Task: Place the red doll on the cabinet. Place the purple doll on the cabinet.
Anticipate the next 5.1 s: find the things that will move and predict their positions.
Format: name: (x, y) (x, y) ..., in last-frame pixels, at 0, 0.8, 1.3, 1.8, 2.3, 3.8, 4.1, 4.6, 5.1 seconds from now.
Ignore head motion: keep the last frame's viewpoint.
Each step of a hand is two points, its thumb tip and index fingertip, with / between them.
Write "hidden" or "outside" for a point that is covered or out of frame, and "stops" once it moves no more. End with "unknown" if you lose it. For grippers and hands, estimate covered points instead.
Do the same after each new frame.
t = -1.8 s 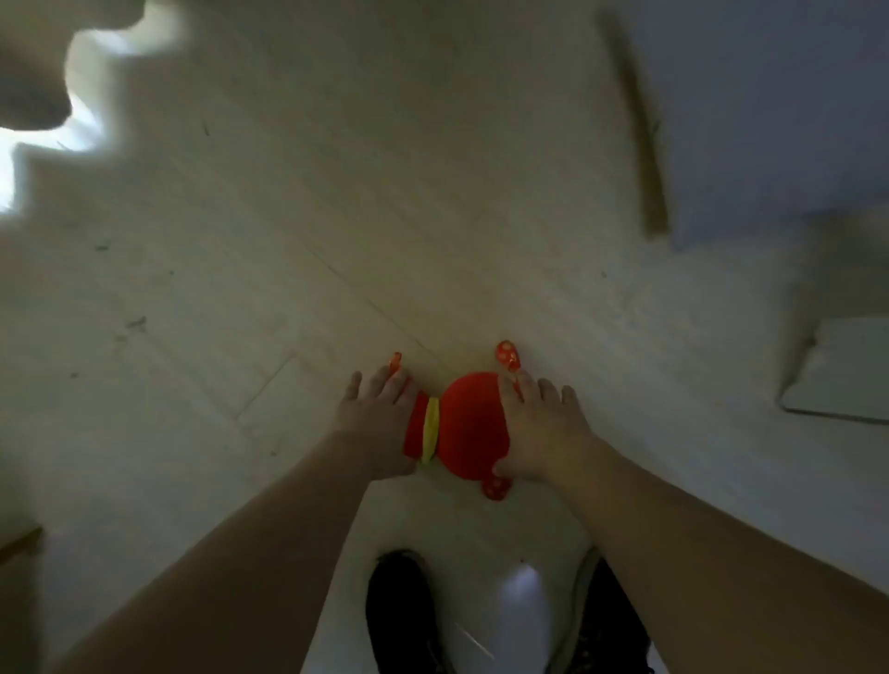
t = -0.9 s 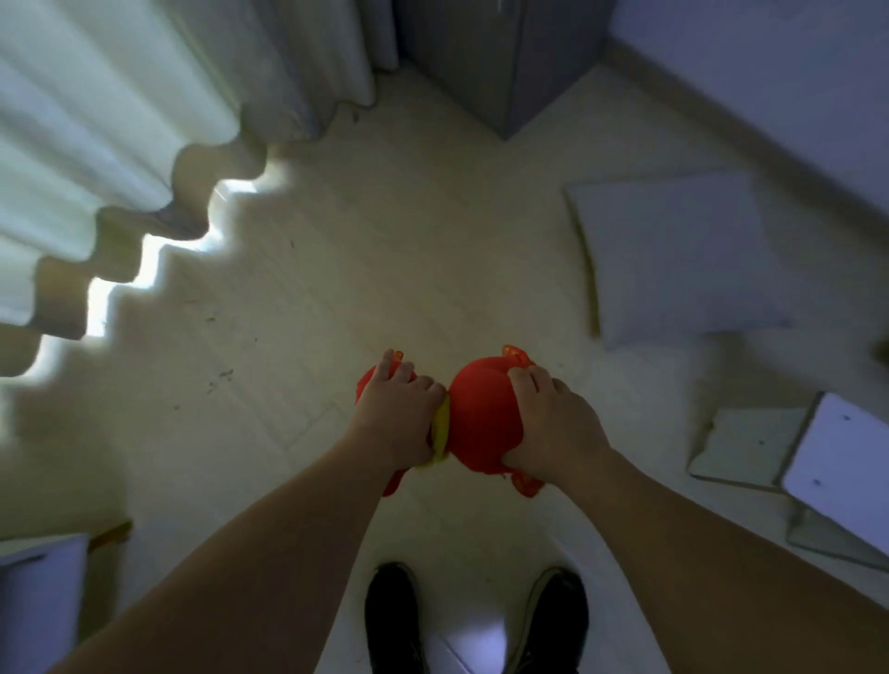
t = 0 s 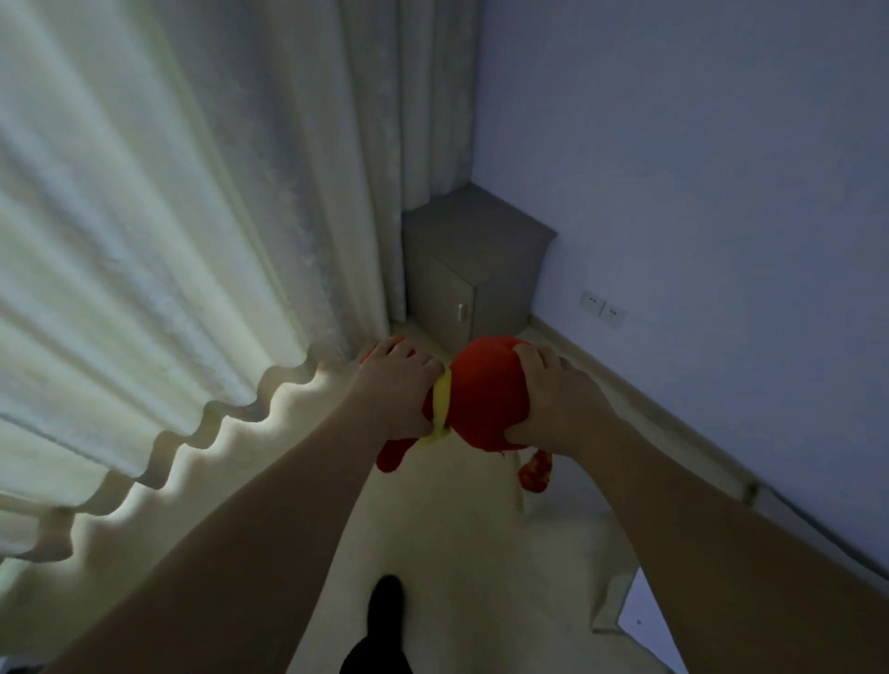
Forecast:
red plush doll with yellow scarf: (456, 399) (446, 162) (465, 102) (460, 131) (463, 168) (420, 149) hidden hidden hidden
left hand: (436, 423)/(443, 374) (438, 192)/(439, 173) (455, 138)/(452, 125) (461, 156)/(454, 152) (463, 188)/(456, 181) (290, 304)/(267, 305) (197, 451)/(162, 461) outside outside
right hand: (499, 431)/(511, 344) (482, 202)/(493, 145) (492, 136)/(500, 100) (482, 154)/(494, 146) (482, 189)/(490, 177) (339, 269)/(325, 269) (254, 371)/(224, 367) (59, 567)/(18, 573) outside

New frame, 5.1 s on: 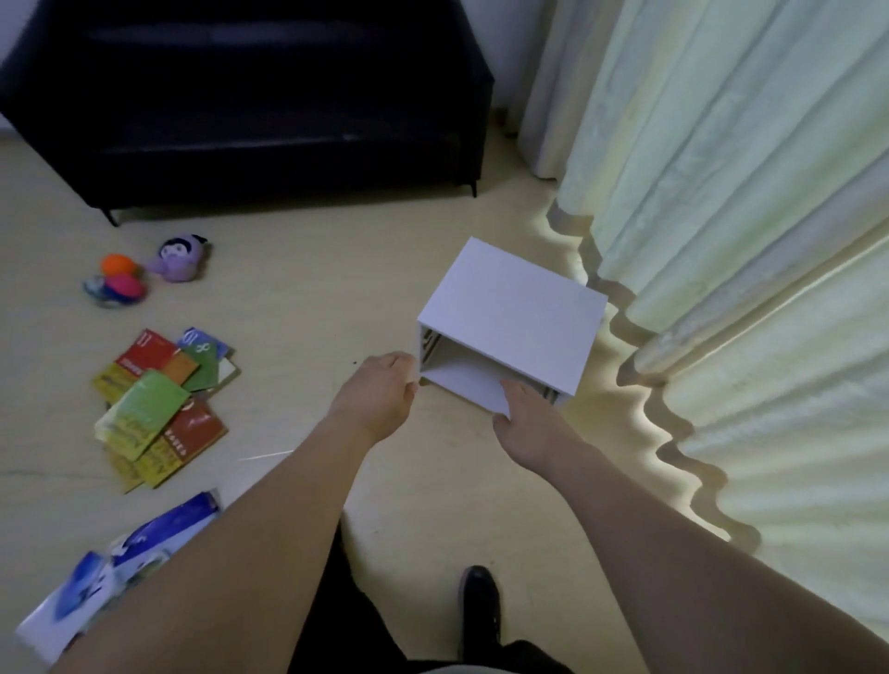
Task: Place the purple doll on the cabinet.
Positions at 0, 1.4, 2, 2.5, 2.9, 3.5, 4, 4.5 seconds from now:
purple plush doll: (178, 258) (178, 258) (178, 258) (178, 258) (189, 255) (209, 156) (240, 137) (353, 234)
left hand: (410, 379)/(407, 355) (144, 145)/(149, 140) (129, 200)/(128, 199) (154, 267)/(153, 262) (167, 252)/(168, 254) (168, 138)/(176, 140) (198, 105)/(202, 109) (325, 183)/(330, 185)
right hand: (497, 407)/(505, 372) (189, 136)/(205, 129) (158, 183)/(163, 181) (176, 262)/(174, 251) (184, 251)/(187, 246) (184, 138)/(198, 133) (193, 92)/(233, 107) (323, 223)/(351, 220)

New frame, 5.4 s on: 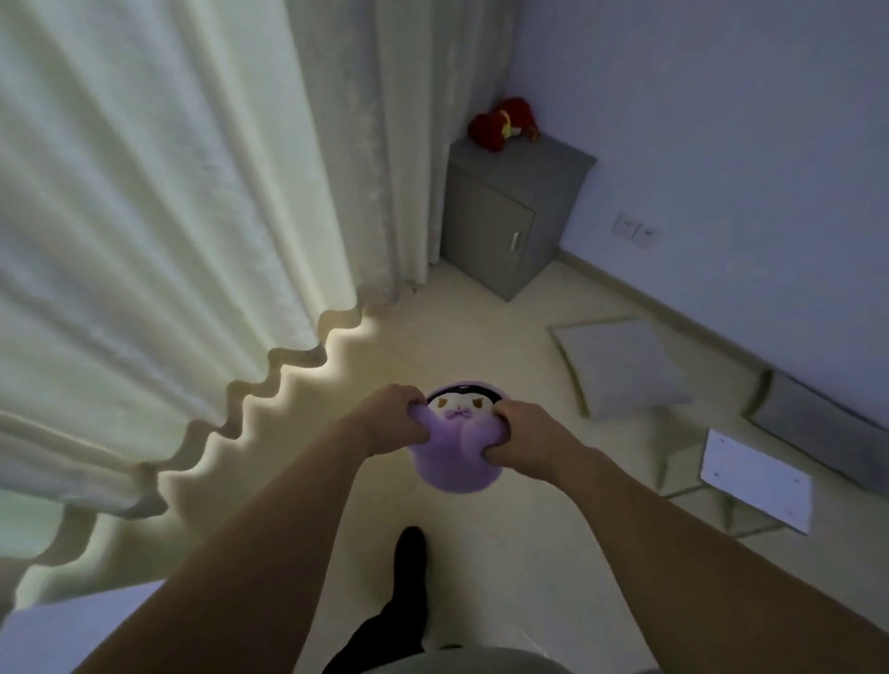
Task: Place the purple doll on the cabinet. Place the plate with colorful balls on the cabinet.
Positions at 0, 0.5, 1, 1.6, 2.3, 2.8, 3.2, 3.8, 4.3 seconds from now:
purple plush doll: (458, 434) (534, 311) (602, 189) (592, 132) (556, 122) (546, 133) (550, 133) (550, 133) hidden
left hand: (423, 430)/(427, 405) (508, 290)/(514, 279) (591, 168)/(590, 163) (587, 109)/(588, 105) (546, 100)/(549, 97) (530, 119)/(527, 118) (532, 93)/(524, 88) (466, 148)/(445, 145) (460, 307)/(432, 323)
right hand: (487, 452)/(492, 430) (552, 319)/(563, 303) (624, 186)/(629, 181) (615, 122)/(619, 118) (564, 114)/(567, 111) (551, 120)/(557, 116) (557, 95)/(558, 88) (497, 143)/(480, 139) (473, 265)/(440, 266)

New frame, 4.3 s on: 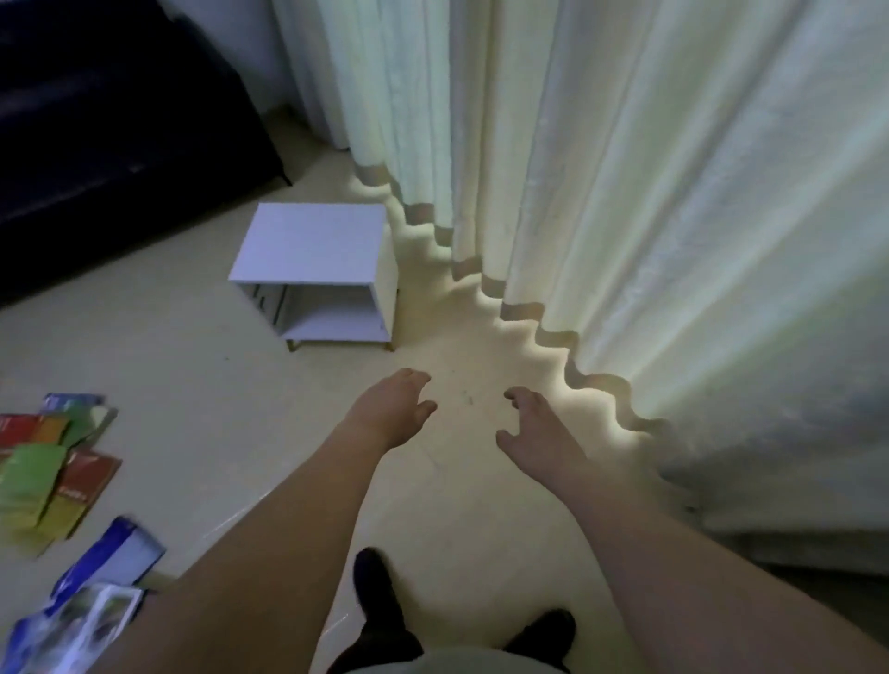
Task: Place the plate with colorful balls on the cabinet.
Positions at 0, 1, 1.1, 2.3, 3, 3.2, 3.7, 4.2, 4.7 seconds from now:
left hand: (433, 400)/(427, 373) (107, 289)/(109, 278) (93, 272)/(96, 263) outside outside outside outside outside (0, 343)/(0, 343)
right hand: (499, 432)/(506, 394) (168, 276)/(174, 258) (156, 260)/(163, 245) outside outside outside outside outside (16, 325)/(4, 323)

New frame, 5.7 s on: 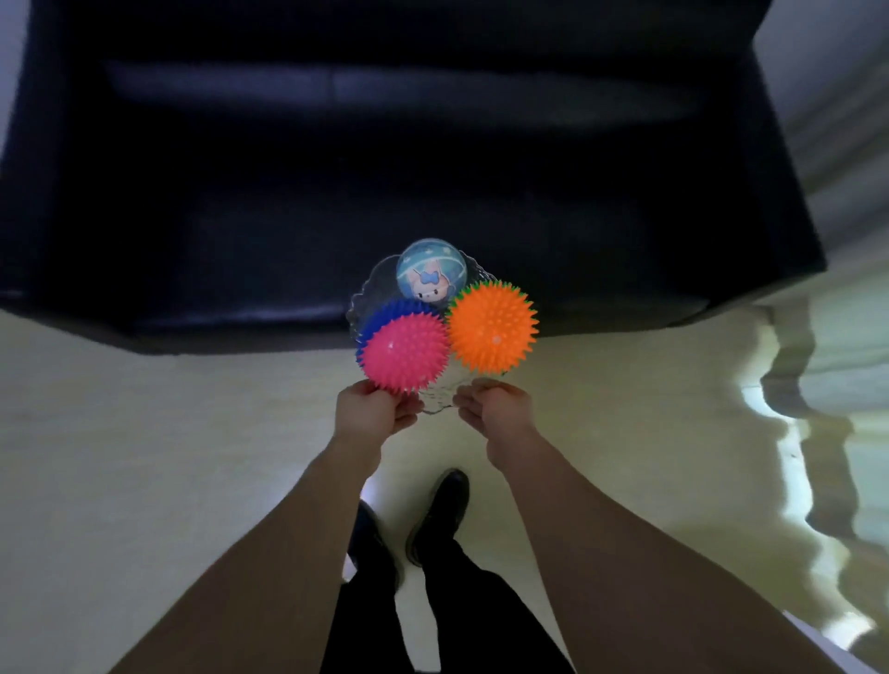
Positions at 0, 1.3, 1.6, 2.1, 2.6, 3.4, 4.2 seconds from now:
clear plate with colorful balls: (436, 327) outside outside outside hidden hidden hidden
left hand: (399, 400)/(408, 390) outside outside outside outside unknown
right hand: (475, 397)/(472, 386) outside outside outside unknown

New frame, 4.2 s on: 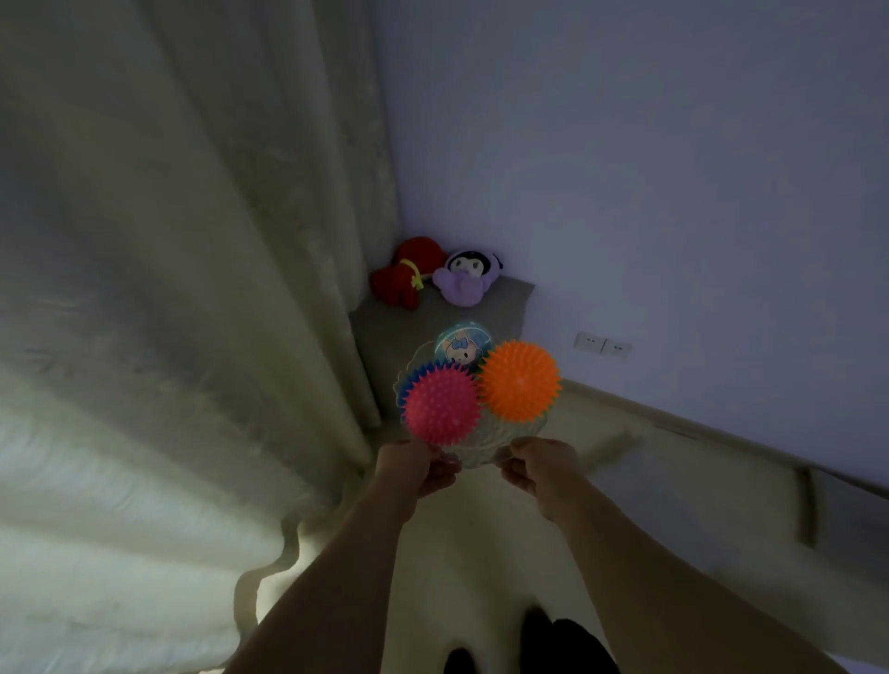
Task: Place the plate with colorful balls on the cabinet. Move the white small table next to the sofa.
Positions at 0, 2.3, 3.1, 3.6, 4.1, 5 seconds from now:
clear plate with colorful balls: (472, 395) (460, 305) hidden hidden hidden hidden
left hand: (439, 452)/(448, 448) (346, 489)/(357, 494) outside unknown
right hand: (511, 454)/(506, 451) (397, 435)/(394, 433) outside unknown

